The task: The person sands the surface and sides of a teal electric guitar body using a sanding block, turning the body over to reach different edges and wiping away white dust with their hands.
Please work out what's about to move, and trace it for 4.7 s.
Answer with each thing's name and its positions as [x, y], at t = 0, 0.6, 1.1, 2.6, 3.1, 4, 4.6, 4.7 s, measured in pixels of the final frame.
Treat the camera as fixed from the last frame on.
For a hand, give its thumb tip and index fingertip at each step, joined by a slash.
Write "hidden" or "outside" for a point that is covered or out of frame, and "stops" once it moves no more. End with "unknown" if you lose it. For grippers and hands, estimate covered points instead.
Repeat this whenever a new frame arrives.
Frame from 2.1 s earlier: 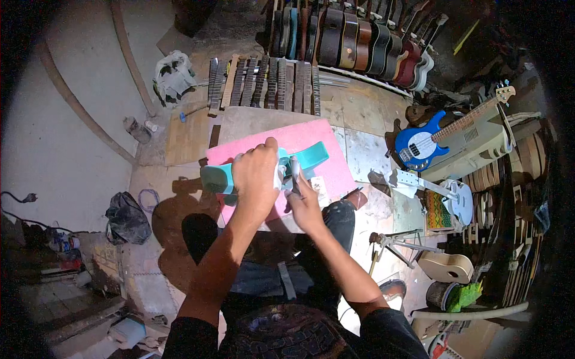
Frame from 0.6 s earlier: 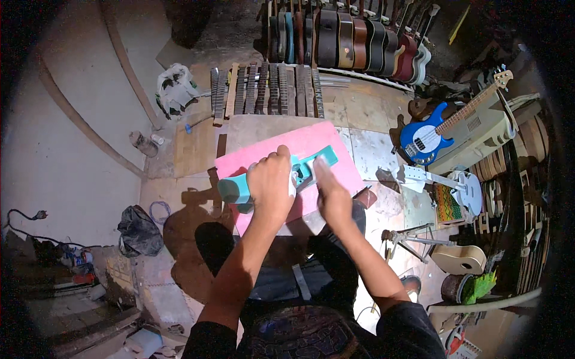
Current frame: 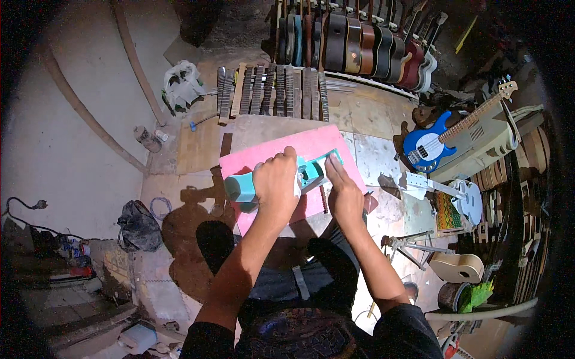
sanding block with white sandpaper: [330, 163] [333, 161] [334, 162] [325, 166] [310, 172] [324, 175] [318, 174] [307, 177]
right hand: [342, 187]/[331, 163] [347, 186]/[335, 161] [343, 185]/[332, 162] [335, 190]/[323, 165] [325, 192]/[313, 166] [331, 199]/[321, 176] [322, 194]/[317, 169] [312, 198]/[309, 172]

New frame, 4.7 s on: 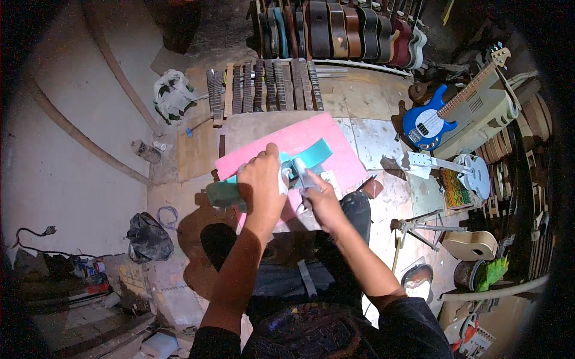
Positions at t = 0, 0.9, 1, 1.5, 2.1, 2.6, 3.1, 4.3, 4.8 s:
teal electric guitar body: [270, 177] [270, 175] [272, 175] [276, 179] [277, 181] [276, 181] [280, 185] [279, 183] [275, 181]
sanding block with white sandpaper: [300, 170] [323, 146] [306, 162] [319, 154] [319, 155] [307, 167] [308, 165] [302, 161] [303, 171]
white cloth: [282, 182] [285, 180] [285, 180] [292, 185] [294, 187] [292, 188] [296, 193] [293, 190] [287, 188]
left hand: [278, 171]/[272, 159] [281, 170]/[273, 157] [281, 170]/[273, 158] [285, 177]/[278, 163] [286, 177]/[278, 163] [284, 177]/[278, 163] [286, 182]/[280, 168] [285, 180]/[281, 168] [281, 177]/[276, 163]
right hand: [308, 191]/[302, 165] [327, 174]/[314, 151] [319, 183]/[305, 159] [329, 182]/[315, 158] [329, 180]/[316, 156] [323, 184]/[308, 162] [319, 185]/[308, 161] [312, 184]/[300, 160] [311, 192]/[296, 165]

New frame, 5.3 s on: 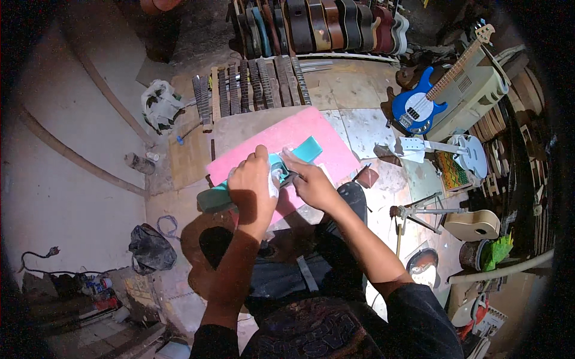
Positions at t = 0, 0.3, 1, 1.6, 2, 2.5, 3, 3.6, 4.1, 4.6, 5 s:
teal electric guitar body: [261, 179] [259, 177] [258, 174] [258, 174] [259, 175] [261, 174] [263, 176] [261, 176] [256, 175] [255, 180] [244, 181]
sanding block with white sandpaper: [287, 160] [286, 157] [288, 160] [295, 155] [293, 159] [306, 147] [305, 151] [301, 150] [300, 179] [274, 215] [290, 192]
white cloth: [273, 184] [272, 182] [268, 179] [267, 177] [269, 180] [272, 179] [274, 182] [273, 183] [258, 179] [251, 183] [221, 180]
left hand: [268, 174]/[262, 161] [268, 174]/[262, 161] [268, 172]/[258, 157] [271, 169]/[257, 157] [269, 171]/[258, 158] [270, 170]/[261, 158] [272, 173]/[262, 160] [273, 173]/[261, 162] [269, 172]/[253, 156] [262, 177]/[248, 163] [240, 175]/[227, 160]
right hand: [297, 181]/[282, 158] [301, 177]/[283, 154] [300, 182]/[286, 159] [307, 175]/[294, 154] [306, 175]/[292, 155] [317, 168]/[301, 146] [321, 173]/[306, 149] [313, 177]/[298, 150] [315, 189]/[307, 148] [289, 220]/[271, 201] [292, 212]/[286, 180]

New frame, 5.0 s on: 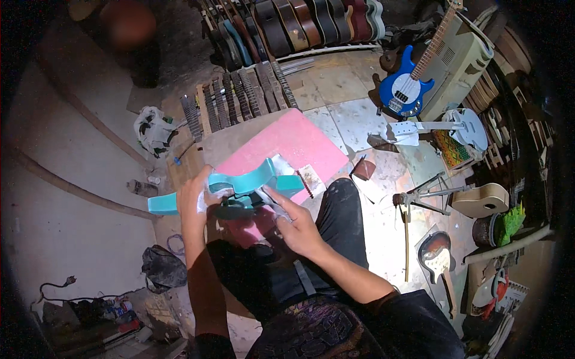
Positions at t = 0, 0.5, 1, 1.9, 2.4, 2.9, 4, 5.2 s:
teal electric guitar body: [229, 194] [226, 203] [234, 206] [234, 207] [234, 207] [233, 209] stops
sanding block with white sandpaper: [270, 199] [241, 194] [250, 195] [249, 188] [252, 190] [252, 193] stops
white cloth: [208, 197] [215, 218] hidden hidden hidden hidden hidden hidden
left hand: [224, 189]/[210, 177] [229, 199]/[215, 190] [242, 202]/[227, 198] [241, 206]/[226, 201] [232, 205]/[225, 199] [231, 207]/[224, 201] [234, 205]/[225, 201] [234, 210]/[226, 204]
right hand: [275, 218]/[264, 189] [242, 221]/[236, 184] [262, 213]/[249, 190] [256, 210]/[245, 188] [259, 217]/[251, 192] stops

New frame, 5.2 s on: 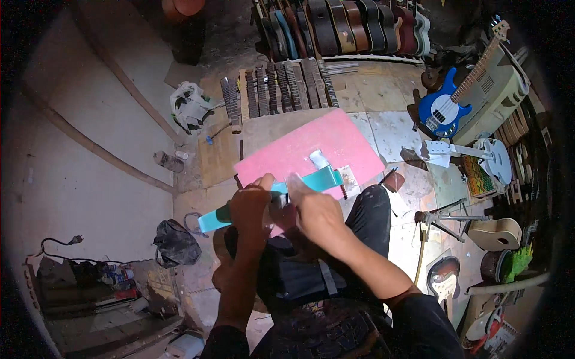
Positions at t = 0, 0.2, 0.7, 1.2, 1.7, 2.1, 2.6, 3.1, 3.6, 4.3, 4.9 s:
teal electric guitar body: [271, 198] [268, 192] [259, 196] [257, 201] [258, 197] [258, 199] [255, 199] [260, 197] [261, 199] [279, 181] [286, 178]
sanding block with white sandpaper: [293, 183] [297, 169] [291, 192] [270, 197] [272, 187] [278, 187] [280, 191] [279, 176] [277, 185] [313, 159] [328, 155]
white cloth: hidden [272, 197] [267, 199] [262, 200] [258, 201] [259, 203] [255, 206] [265, 206] [266, 211] [293, 181] [298, 174]
left hand: [271, 197]/[265, 189] [280, 189]/[268, 177] [258, 201]/[253, 193] [263, 203]/[250, 191] [260, 196]/[251, 189] [259, 194]/[251, 191] [266, 194]/[255, 185] [272, 194]/[258, 186] [272, 195]/[261, 192] [292, 174]/[282, 160] [296, 167]/[289, 153]
right hand: [295, 205]/[293, 182] [310, 193]/[297, 169] [308, 217]/[288, 189] [287, 217]/[269, 188] [285, 212]/[270, 182] [290, 210]/[274, 183] [291, 211]/[276, 189] [291, 201]/[276, 175] [290, 208]/[275, 183] [328, 188]/[311, 164] [347, 175]/[330, 155]

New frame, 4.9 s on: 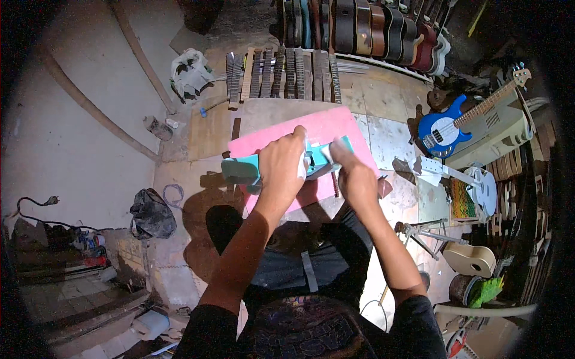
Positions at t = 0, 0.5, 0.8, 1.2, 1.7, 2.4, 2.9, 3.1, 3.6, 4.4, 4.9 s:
teal electric guitar body: [289, 165] [292, 163] [292, 163] [282, 153] [281, 148] [284, 146] [276, 147] stops
sanding block with white sandpaper: [333, 151] [334, 149] [332, 151] [318, 145] [321, 141] [325, 137] [298, 147] [333, 127] [311, 145] [326, 134] [318, 133]
white cloth: [302, 164] [306, 162] [307, 161] [295, 138] [292, 128] [294, 123] [283, 124] stops
left hand: [301, 156]/[297, 141] [304, 154]/[301, 138] [302, 155]/[299, 136] [298, 140]/[290, 123] [296, 133]/[292, 116] [297, 132]/[291, 112] stops
right hand: [348, 175]/[335, 151] [342, 175]/[331, 153] [330, 178]/[324, 149] [310, 169]/[322, 136] [311, 166]/[318, 135] [312, 162]/[319, 133] [306, 171]/[304, 140] [332, 152]/[333, 124] [324, 163]/[315, 138] [332, 156]/[324, 131] [323, 161]/[320, 129]

